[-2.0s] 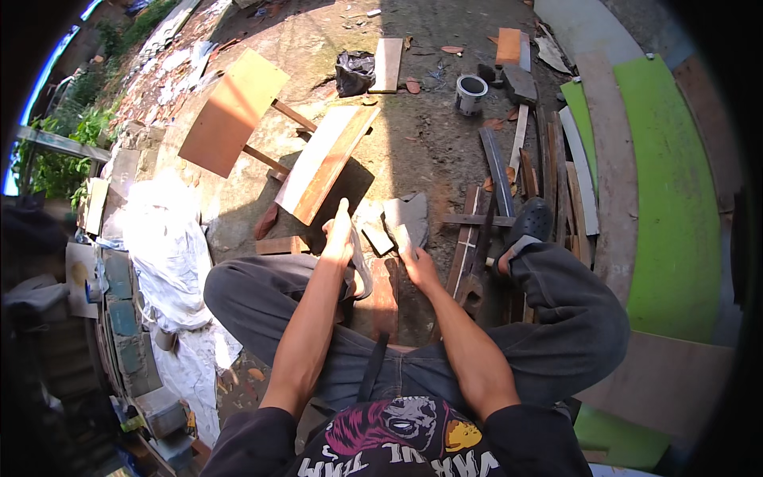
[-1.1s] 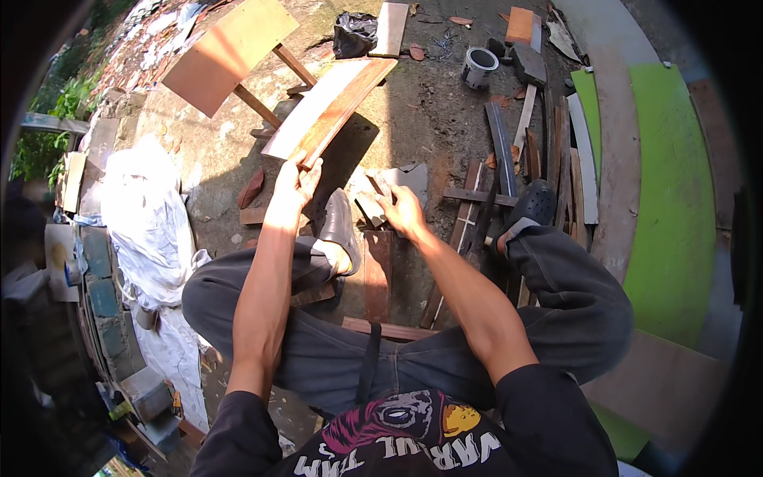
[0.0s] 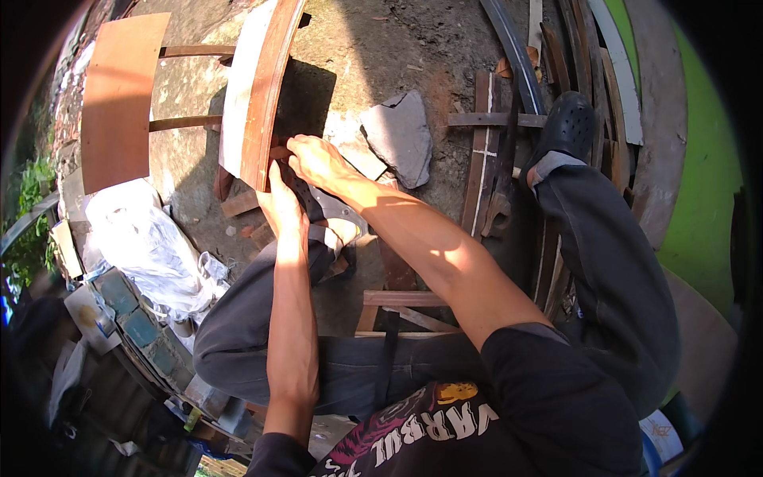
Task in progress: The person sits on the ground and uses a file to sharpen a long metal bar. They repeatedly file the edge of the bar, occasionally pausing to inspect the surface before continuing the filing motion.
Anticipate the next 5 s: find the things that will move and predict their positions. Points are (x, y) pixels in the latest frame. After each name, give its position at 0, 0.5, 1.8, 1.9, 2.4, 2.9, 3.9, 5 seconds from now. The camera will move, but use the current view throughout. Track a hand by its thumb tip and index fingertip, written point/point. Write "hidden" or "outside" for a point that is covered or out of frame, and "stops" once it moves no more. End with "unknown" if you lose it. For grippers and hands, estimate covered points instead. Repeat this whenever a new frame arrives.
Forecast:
small wooden chair: (232, 95) (229, 90) (233, 89) (232, 90) (231, 93) (222, 93) (217, 92) (210, 101)
short wooden stick: (281, 153) (302, 150) (299, 155) (300, 155) (304, 155) (289, 153) (289, 150) hidden
left hand: (273, 162)/(270, 153) (269, 161)/(270, 152) (281, 155)/(303, 190) (283, 155)/(304, 188) (282, 158)/(292, 169) (301, 163)/(286, 158) (247, 160)/(257, 152) (258, 145)/(272, 157)
right hand: (293, 159)/(291, 149) (335, 155)/(334, 147) (319, 155)/(322, 152) (319, 154)/(322, 150) (323, 152)/(324, 148) (301, 161)/(303, 150) (301, 157)/(304, 155) (314, 128)/(313, 110)

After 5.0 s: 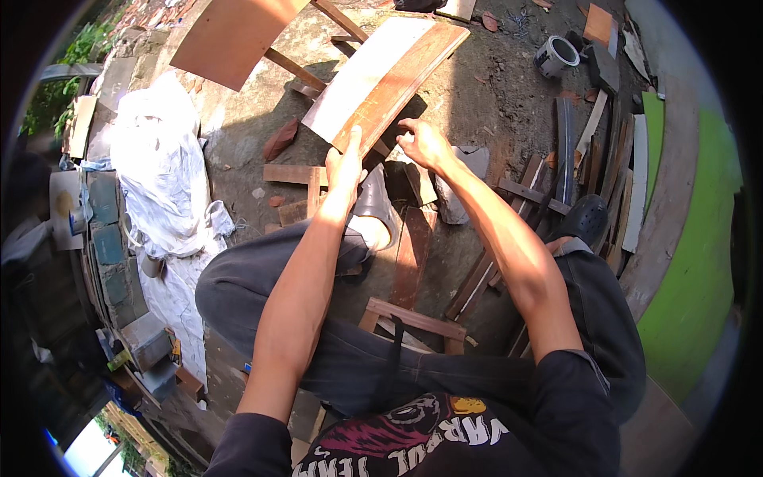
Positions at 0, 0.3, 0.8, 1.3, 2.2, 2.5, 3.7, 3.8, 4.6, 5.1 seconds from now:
small wooden chair: (346, 66) (342, 65) (343, 64) (345, 67) (346, 67) (349, 57) (396, 26) (412, 26) (361, 50) (360, 54)
short wooden stick: hidden hidden (387, 163) hidden hidden hidden (407, 133) (400, 151) (520, 218) (516, 249)
left hand: (358, 126)/(353, 144) (360, 130)/(318, 142) (378, 157)/(363, 112) (356, 167)/(357, 110) (366, 167)/(359, 115) (374, 166)/(346, 107) (391, 22)/(355, 31) (418, 19)/(369, 36) (305, 69)/(304, 76) (307, 83)/(309, 89)
right hand: (400, 139)/(403, 124) (380, 153)/(391, 149) (381, 158)/(394, 154) (374, 157)/(383, 157) (373, 153)/(375, 127) (379, 134)/(385, 107) (401, 108)/(415, 97) (398, 117)/(413, 109) (562, 176)/(556, 182) (518, 187)/(536, 185)

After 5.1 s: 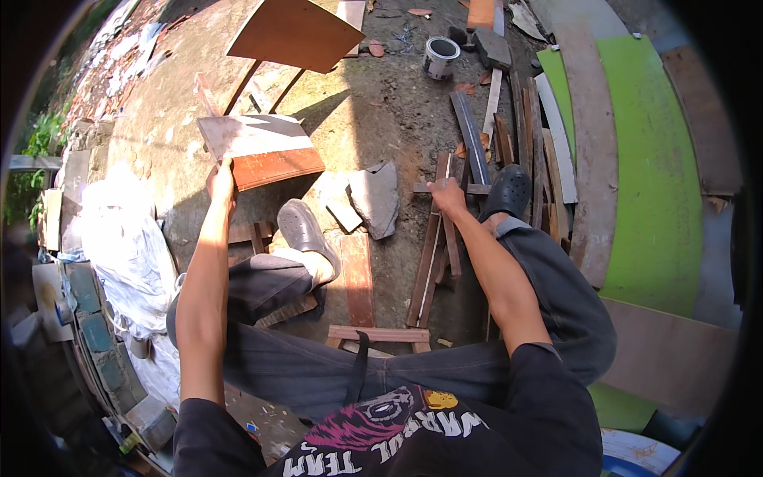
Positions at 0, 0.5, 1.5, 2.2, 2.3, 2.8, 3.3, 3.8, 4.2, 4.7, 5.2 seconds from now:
short wooden stick: (452, 242) (443, 259) (482, 205) (491, 147) (492, 146) (485, 178) (473, 152) (397, 264) (390, 242) stops
longer wooden stick: (467, 188) (467, 188) (470, 177) (465, 113) (466, 112) (449, 180) (391, 206) (342, 209) (354, 225) (348, 180) (319, 215)
hand saw: (445, 247) (445, 247) (445, 247) (445, 247) (445, 247) (445, 247) (445, 247) (445, 247) (445, 247) (471, 217) (470, 212)
left hand: (226, 154)/(230, 159) (230, 147)/(202, 140) (355, 169)/(347, 157) (441, 106)/(443, 115) (441, 105)/(444, 115) (398, 91)/(427, 107) (411, 112)/(434, 124) (327, 118)/(371, 158) (393, 159)/(384, 181) (403, 114)/(388, 128) (395, 192)/(389, 183)
right hand: (433, 186)/(451, 178) (429, 189)/(431, 185) (436, 177)/(435, 163) (478, 147)/(487, 113) (479, 150)/(489, 116) (449, 178)/(457, 147) (463, 137)/(451, 153) (420, 215)/(422, 228) (416, 249)/(427, 249) (438, 262)/(450, 251) (443, 258)/(456, 251)

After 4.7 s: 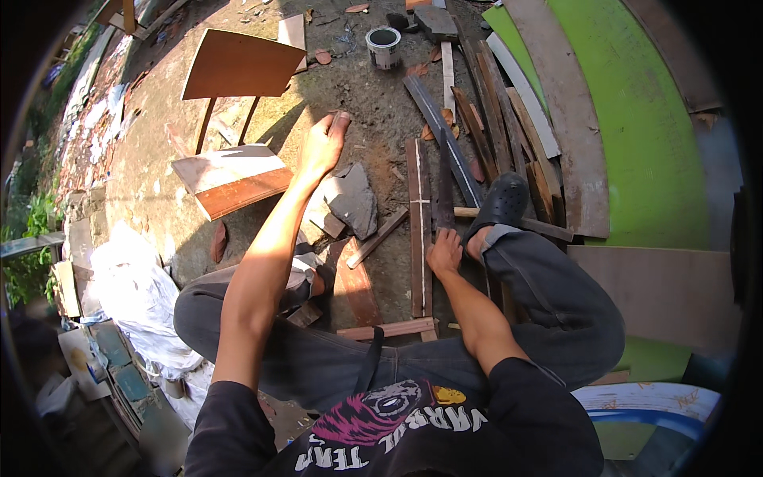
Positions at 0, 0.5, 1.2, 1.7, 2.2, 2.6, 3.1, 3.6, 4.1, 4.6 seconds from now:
longer wooden stick: (312, 191) (304, 229) (308, 234) (316, 229) (317, 227) (313, 225) (323, 228) (314, 231) stops
hand saw: (445, 197) (442, 187) (420, 197) (421, 194) (429, 194) (395, 170) (390, 177) (403, 168) (405, 163) (404, 159)
left hand: (349, 115)/(342, 131) (372, 190)/(365, 182) (371, 201)/(367, 190) (370, 195)/(369, 185) (376, 186)/(366, 175) (376, 187)/(370, 175) (374, 184)/(353, 180) (368, 185)/(351, 181) stops
right hand: (434, 247)/(443, 234) (438, 243)/(450, 232) (438, 252)/(453, 233) (431, 255)/(451, 241) (442, 252)/(455, 244) (427, 240)/(438, 228) (406, 234)/(415, 223) (415, 240)/(421, 229) stops

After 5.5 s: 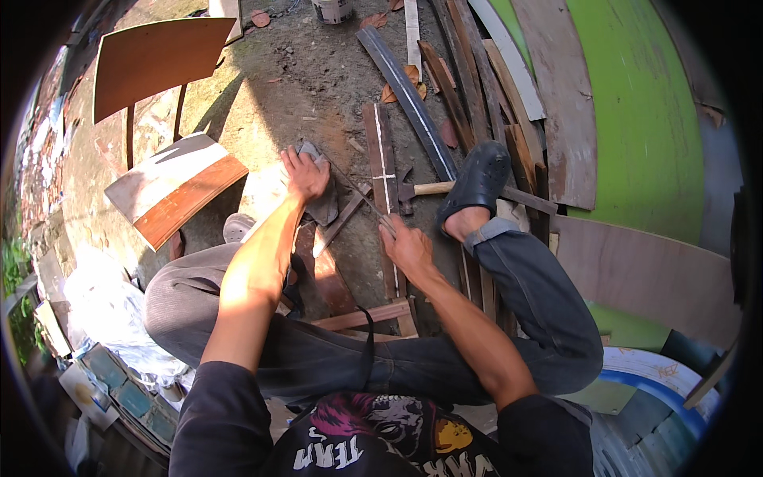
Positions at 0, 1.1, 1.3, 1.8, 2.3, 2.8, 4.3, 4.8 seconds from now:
hand saw: (355, 188) (326, 168) (327, 166) (331, 172) (329, 166) (325, 157) (346, 191) (347, 188)
right hand: (383, 231)/(390, 220) (364, 213)/(367, 199) (366, 214)/(369, 200) (369, 219)/(372, 205) (365, 213)/(368, 198) (348, 200)/(354, 186) (371, 240)/(378, 227) (371, 228)/(377, 215)

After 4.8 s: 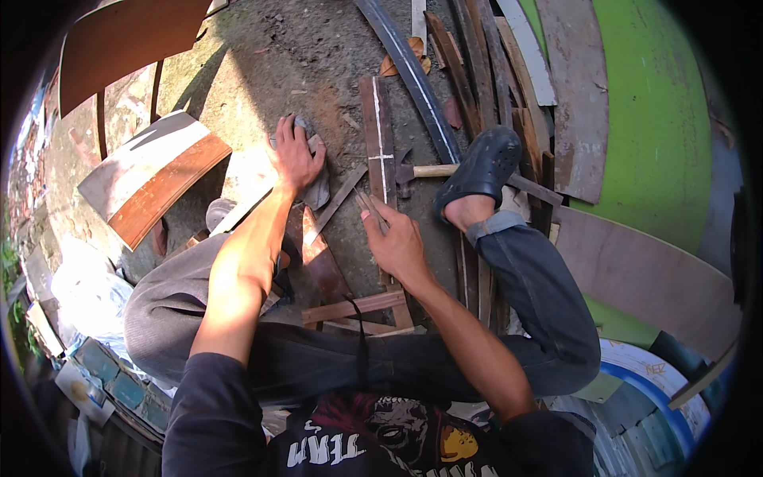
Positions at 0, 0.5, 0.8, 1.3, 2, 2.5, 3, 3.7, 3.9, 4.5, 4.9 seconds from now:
longer wooden stick: (253, 200) (256, 199) (255, 195) (254, 198) (252, 198) (256, 198) (250, 191) (202, 225) (212, 254) (226, 281) (240, 306)
hand saw: (341, 173) (351, 186) (359, 187) (356, 185) (345, 167) (393, 174) (398, 180) (386, 154) (389, 147) (388, 164) (388, 164)
left hand: (319, 143)/(298, 126) (318, 144)/(297, 125) (314, 144)/(295, 126) (316, 145)/(297, 130) (317, 142)/(297, 130) (321, 140)/(299, 128) (309, 121)/(302, 117) (155, 119)/(168, 105) (95, 191)/(110, 163) (132, 236)/(143, 225) (130, 269)/(147, 259)
right hand: (368, 218)/(373, 202) (380, 243)/(386, 227) (381, 246)/(386, 228) (380, 246)/(385, 229) (370, 228)/(378, 212) (399, 222)/(405, 208) (411, 204)/(418, 189) (383, 208)/(402, 174) (385, 207)/(407, 172) (353, 202)/(350, 180) (325, 222)/(324, 206)

